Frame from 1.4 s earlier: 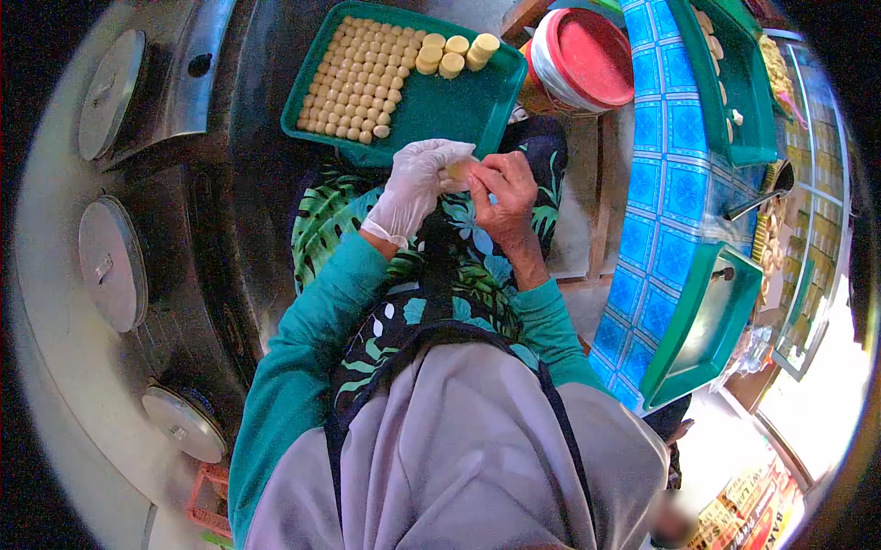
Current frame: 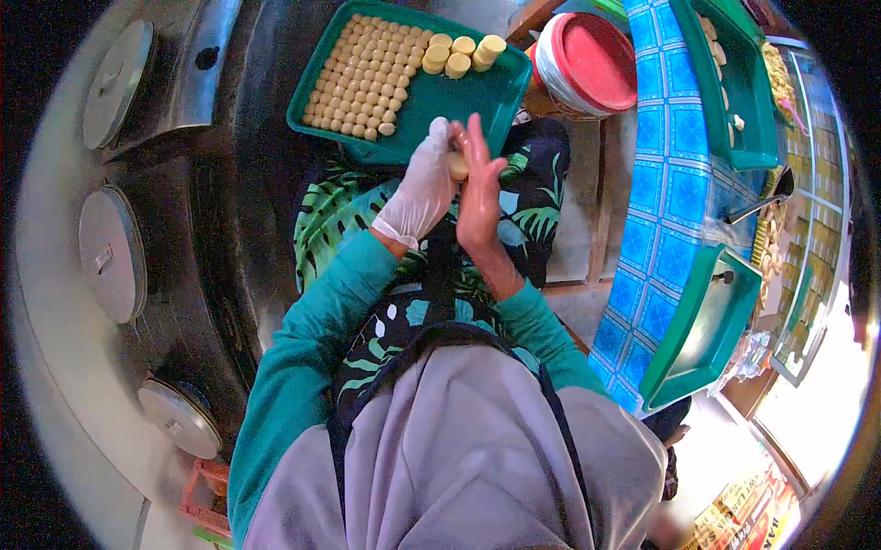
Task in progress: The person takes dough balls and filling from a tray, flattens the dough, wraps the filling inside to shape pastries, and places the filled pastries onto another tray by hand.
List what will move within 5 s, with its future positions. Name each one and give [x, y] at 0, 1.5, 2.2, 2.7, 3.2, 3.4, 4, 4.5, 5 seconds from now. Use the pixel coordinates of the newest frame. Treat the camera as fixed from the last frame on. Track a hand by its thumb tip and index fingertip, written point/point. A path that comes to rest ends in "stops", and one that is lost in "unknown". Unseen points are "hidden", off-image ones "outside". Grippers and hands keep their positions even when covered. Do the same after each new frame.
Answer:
round filled pastry: [458, 166] [462, 133] [464, 160] [469, 162] [472, 164] [470, 155] [469, 161] [468, 156] [475, 146]
left hand: [438, 122]/[471, 131] [440, 113]/[457, 106] [462, 141]/[481, 136] [477, 160]/[489, 125] [480, 159]/[489, 130] [479, 145]/[486, 122] [479, 160]/[486, 129] [458, 133]/[482, 137] [458, 122]/[481, 116]
right hand: [509, 162]/[473, 120] [460, 144]/[490, 113] [477, 141]/[477, 135] [488, 156]/[484, 147] [486, 165]/[489, 154] [481, 158]/[482, 149] [480, 156]/[476, 150] [456, 175]/[476, 127] [477, 160]/[494, 117]

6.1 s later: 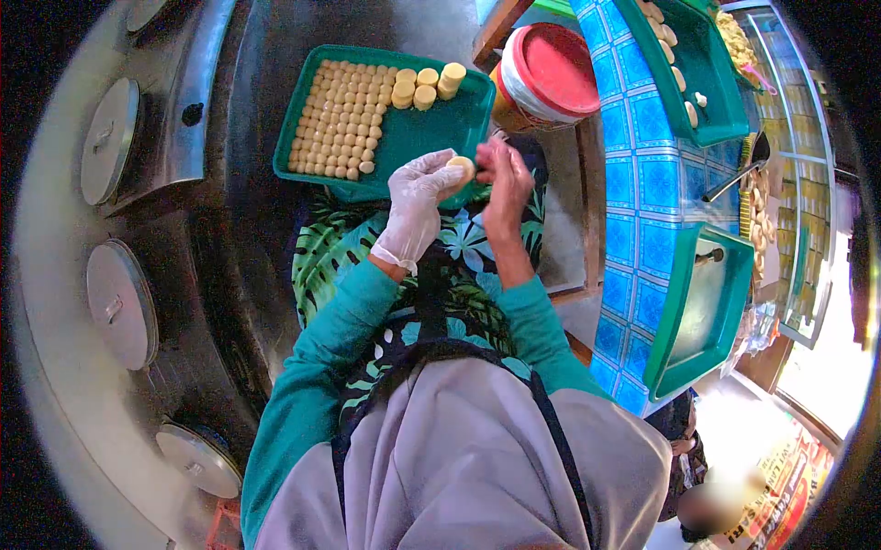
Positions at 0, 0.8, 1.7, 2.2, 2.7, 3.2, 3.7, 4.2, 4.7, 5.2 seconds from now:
round filled pastry: [461, 169] [463, 163] [458, 167] [455, 165] [490, 173] [725, 69] [685, 57] [670, 44] stops
left hand: [457, 166]/[454, 154] [455, 159]/[456, 153] [455, 162]/[451, 153] [447, 158]/[449, 147] [451, 151]/[459, 141] [225, 192]/[246, 146] [226, 182]/[252, 139] [228, 177]/[259, 135] stops
right hand: [506, 142]/[494, 136] [474, 159]/[470, 149] [467, 164]/[472, 150] [462, 167]/[459, 154] [497, 172]/[491, 155] [725, 70]/[719, 61] [693, 54]/[688, 52] [698, 102]/[697, 96] [644, 116]/[629, 92] [383, 173]/[373, 166]

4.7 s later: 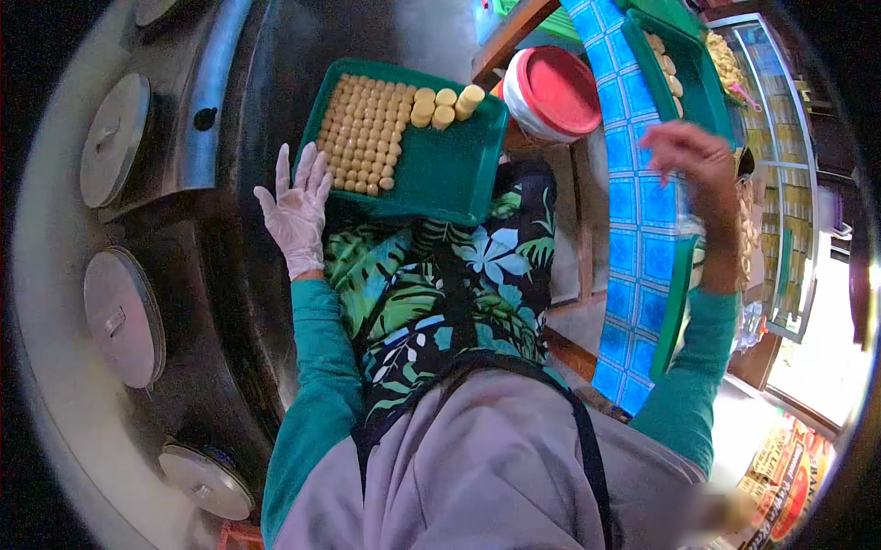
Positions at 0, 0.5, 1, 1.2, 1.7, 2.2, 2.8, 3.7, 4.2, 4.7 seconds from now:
pale dough ball: [387, 183] [386, 183] [430, 166] [432, 168] [432, 174] [432, 179] [439, 176] stops
left hand: [253, 190]/[288, 147] [252, 190]/[289, 147] [373, 182]/[379, 164] [434, 200]/[430, 168] [417, 201]/[420, 191] [419, 203]/[420, 194] [448, 198]/[435, 162] [444, 195]/[433, 166] [432, 192]/[424, 168] [423, 189]/[423, 163]
right hand: [659, 151]/[647, 129] [406, 189]/[396, 183] [433, 177]/[429, 170] [449, 189]/[435, 175] [406, 141]/[379, 130] [408, 140]/[386, 124] [465, 179]/[444, 164] [457, 178]/[440, 161] [449, 182]/[432, 165] [462, 194]/[438, 180]

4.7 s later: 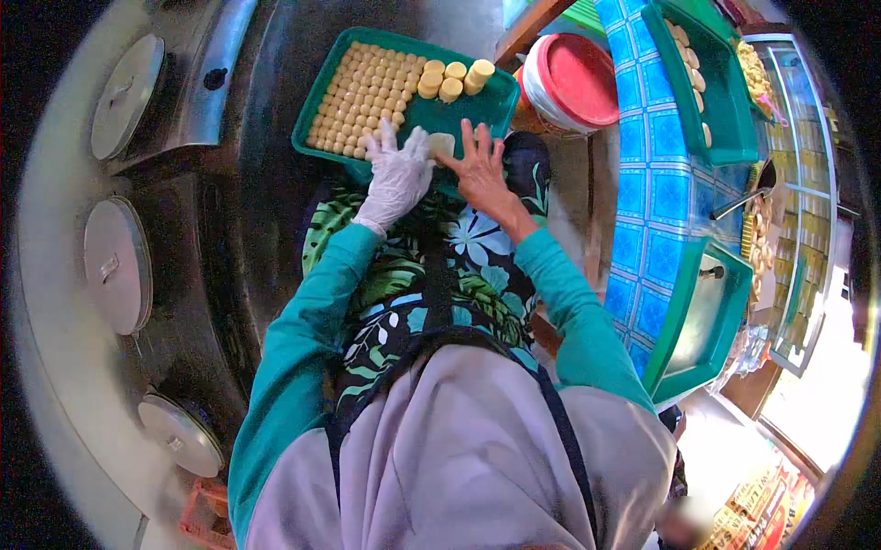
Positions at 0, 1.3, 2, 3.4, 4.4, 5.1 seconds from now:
yellow filling disc: [483, 69] [482, 69] [443, 144] [439, 147] [439, 143] [450, 152]
left hand: [420, 160]/[423, 133] [421, 136]/[406, 150] [429, 150]/[422, 146] [428, 145]/[427, 145] [439, 136]/[443, 131] [450, 146]/[448, 142]
right hand: [462, 169]/[438, 153] [474, 75]/[489, 50] [450, 153]/[445, 121] [442, 142]/[442, 138] [455, 137]/[452, 138] [462, 158]/[463, 159]

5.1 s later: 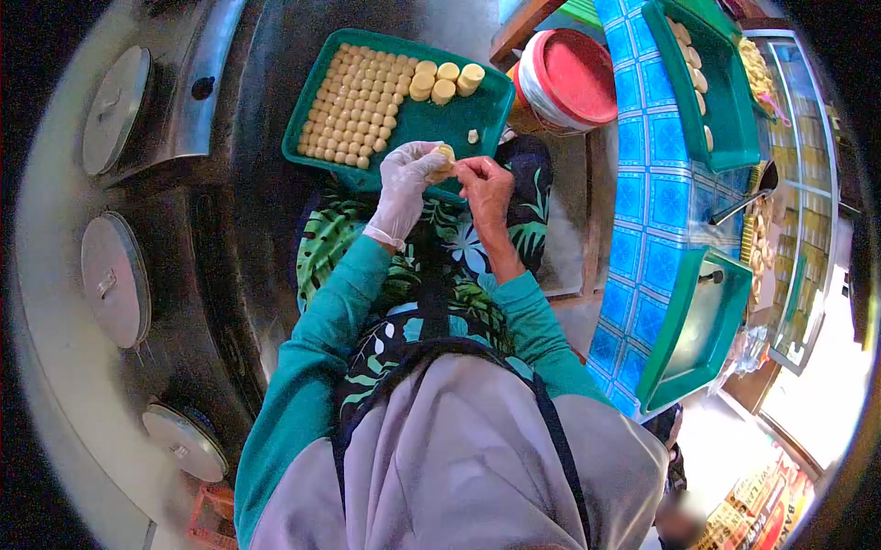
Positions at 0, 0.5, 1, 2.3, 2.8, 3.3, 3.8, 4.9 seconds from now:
pale dough ball: [440, 164] [448, 167] [452, 176] [455, 188] [459, 177] [458, 177] [470, 181] [467, 196]
left hand: [443, 153]/[441, 148] [447, 157]/[449, 149] [446, 160]/[459, 157] [459, 171]/[464, 171] [457, 163]/[467, 158] [458, 169]/[462, 160] [473, 185]/[474, 162] [472, 181]/[481, 174]
right hand: [455, 164]/[456, 165] [457, 181]/[458, 167] [475, 180]/[457, 163] [472, 180]/[468, 167] [490, 183]/[482, 161] [475, 182]/[478, 179] [483, 179]/[486, 183] [474, 201]/[482, 172]

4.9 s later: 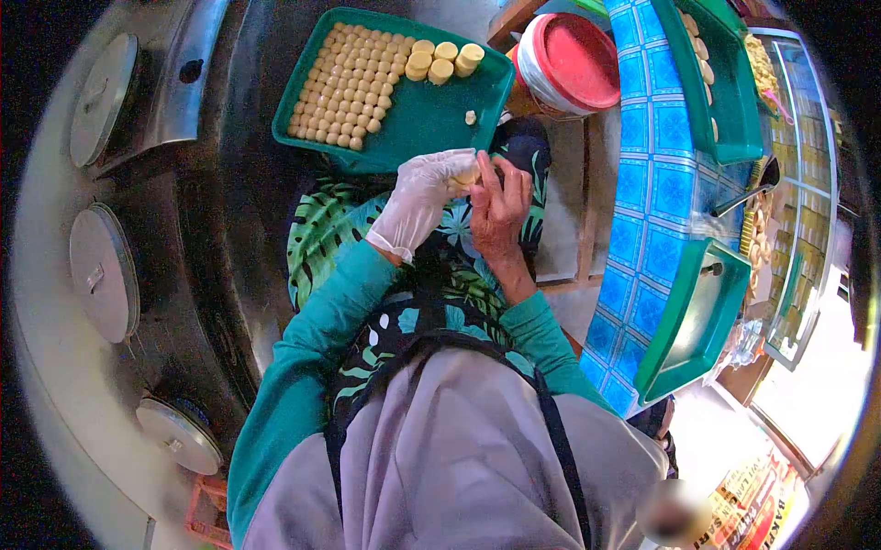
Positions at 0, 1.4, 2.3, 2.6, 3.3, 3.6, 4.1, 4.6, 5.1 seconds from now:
pale dough ball: [465, 179] [459, 170] [453, 161] [429, 152] [427, 146] [432, 154] [417, 152] [430, 133] [428, 137]
left hand: [470, 163]/[480, 155] [456, 154]/[461, 151] [461, 157]/[458, 146] [439, 148]/[430, 136] [417, 137]/[428, 130] [423, 141]/[431, 131] [393, 125]/[425, 114] [406, 122]/[421, 106] [418, 127]/[422, 109]
right hand: [472, 184]/[482, 154] [467, 183]/[474, 169] [470, 164]/[474, 164] [467, 149]/[460, 155] [444, 132]/[440, 124] [427, 166]/[434, 139] [448, 171]/[425, 130] [477, 130]/[485, 97] [446, 140]/[458, 122]

